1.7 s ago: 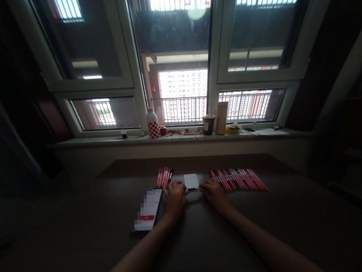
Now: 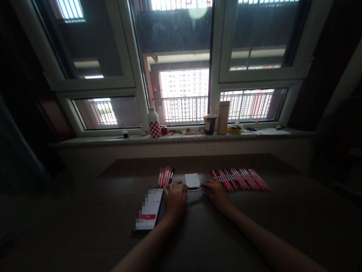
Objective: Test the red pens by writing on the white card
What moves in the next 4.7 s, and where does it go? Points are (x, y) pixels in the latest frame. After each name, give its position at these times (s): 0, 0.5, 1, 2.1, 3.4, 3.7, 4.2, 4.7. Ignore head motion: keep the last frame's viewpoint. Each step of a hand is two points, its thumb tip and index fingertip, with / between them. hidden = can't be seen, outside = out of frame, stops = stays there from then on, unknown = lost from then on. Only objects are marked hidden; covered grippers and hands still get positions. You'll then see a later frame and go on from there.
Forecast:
black pen: (194, 188) (194, 188) (195, 187) (199, 184) (198, 186) (197, 188) (198, 187) (202, 184)
right hand: (202, 188)/(199, 187) (202, 188)/(199, 186) (202, 187)/(200, 186) (205, 185)/(202, 184) (206, 186)/(202, 186) (205, 187)/(201, 187) (207, 187)/(201, 185) (213, 186)/(206, 183)

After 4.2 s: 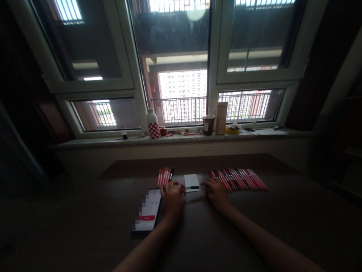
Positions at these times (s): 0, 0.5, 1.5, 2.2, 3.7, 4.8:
left hand: (182, 189)/(184, 189) (178, 188)/(180, 187) (184, 190)/(184, 190) (188, 197)/(187, 196) (189, 192)/(190, 189) (189, 193)/(187, 191)

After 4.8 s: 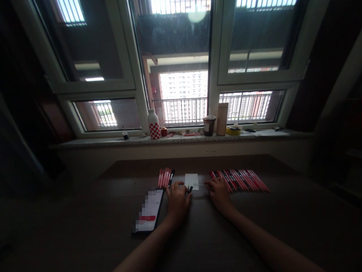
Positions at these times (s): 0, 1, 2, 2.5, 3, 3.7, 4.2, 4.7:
black pen: (201, 185) (201, 185) (197, 190) stops
right hand: (209, 186)/(204, 185) (209, 186)/(203, 185) (204, 190)/(198, 189) (201, 191)/(197, 186) (201, 191)/(199, 189) stops

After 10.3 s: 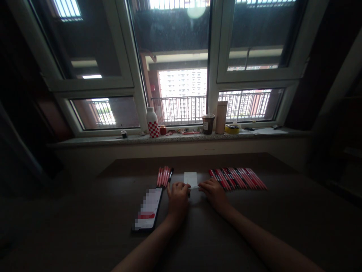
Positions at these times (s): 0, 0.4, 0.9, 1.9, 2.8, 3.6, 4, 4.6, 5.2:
black pen: (195, 187) (195, 187) (198, 185) (202, 184) (202, 183) (198, 189) stops
left hand: (187, 191)/(191, 187) (188, 189)/(190, 186) (184, 190)/(188, 185) (193, 194)/(193, 192) (191, 196)/(194, 193) (194, 195)/(195, 191) stops

